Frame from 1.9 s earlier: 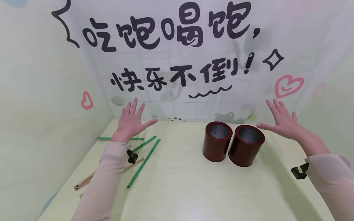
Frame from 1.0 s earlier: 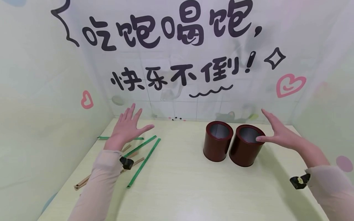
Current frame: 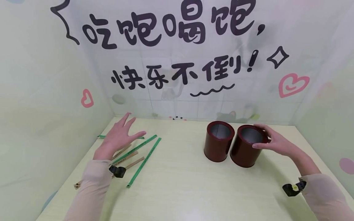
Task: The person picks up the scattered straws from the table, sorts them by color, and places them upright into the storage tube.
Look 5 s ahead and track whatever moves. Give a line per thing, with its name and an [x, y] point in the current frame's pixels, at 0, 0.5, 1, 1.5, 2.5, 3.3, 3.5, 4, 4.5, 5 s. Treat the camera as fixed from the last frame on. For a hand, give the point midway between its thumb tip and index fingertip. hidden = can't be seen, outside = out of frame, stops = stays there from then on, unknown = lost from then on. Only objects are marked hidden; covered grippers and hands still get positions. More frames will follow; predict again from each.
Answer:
tan paper-wrapped straw: [131, 165] [131, 165] [131, 165] [131, 165] [131, 165] [117, 171] [115, 170] [114, 160] [125, 147] [142, 136]
left hand: [134, 125] [130, 126] [112, 132] [95, 146] [71, 181] [83, 191] [84, 191] [85, 185] [94, 170] [112, 152]

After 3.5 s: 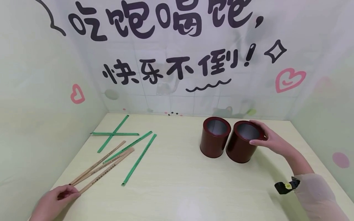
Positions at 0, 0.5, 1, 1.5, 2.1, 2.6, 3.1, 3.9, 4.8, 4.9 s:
tan paper-wrapped straw: [105, 173] [104, 162] [116, 148] [135, 136] [162, 120] [195, 117] [222, 122] [236, 128] stops
left hand: [76, 191] [76, 186] [86, 170] [104, 151] [132, 131] [161, 116] [194, 110] [201, 114] [159, 119] [155, 120]

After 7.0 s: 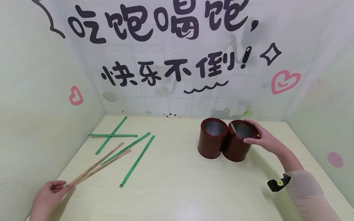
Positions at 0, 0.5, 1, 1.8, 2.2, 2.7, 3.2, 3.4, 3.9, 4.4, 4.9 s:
tan paper-wrapped straw: [96, 165] [97, 165] [93, 163] [98, 136] [115, 124] [139, 116] [159, 112] [169, 111] [197, 112] [213, 119] [224, 127]
left hand: [65, 182] [71, 185] [63, 179] [72, 154] [86, 139] [108, 127] [128, 119] [136, 116] [165, 112] [191, 111] [201, 118]

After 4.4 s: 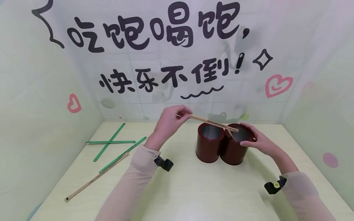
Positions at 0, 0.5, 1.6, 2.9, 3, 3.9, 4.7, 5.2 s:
tan paper-wrapped straw: [209, 122] [220, 130] [226, 128] stops
tan paper-wrapped straw: [98, 176] [98, 176] [98, 176] [98, 176] [98, 176] [100, 176] [100, 166] [111, 154]
left hand: [187, 116] [197, 122] [159, 126] [88, 157] [85, 162] [76, 185] [78, 182] [88, 164]

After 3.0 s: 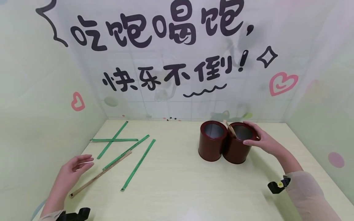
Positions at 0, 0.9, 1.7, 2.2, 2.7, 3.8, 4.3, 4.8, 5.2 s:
tan paper-wrapped straw: [102, 173] [103, 173] [103, 164] [114, 152] [134, 133] [177, 117] [200, 116] [219, 119] [224, 119]
left hand: [89, 159] [79, 182] [81, 179] [91, 161] [106, 143] [149, 120] [172, 115] [195, 114] [205, 114]

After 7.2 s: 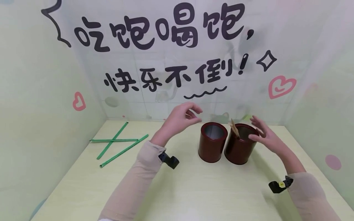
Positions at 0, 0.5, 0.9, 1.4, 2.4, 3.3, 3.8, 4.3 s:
green paper-wrapped straw: [124, 150] [124, 150] [124, 150] [124, 150] [124, 150] [131, 148] [133, 150] [137, 140]
left hand: [196, 116] [177, 117] [161, 115] [140, 116] [103, 141] [100, 164] [100, 163] [103, 152]
right hand: [245, 125] [226, 135] [219, 138] [214, 131] [209, 132] [209, 132] unknown

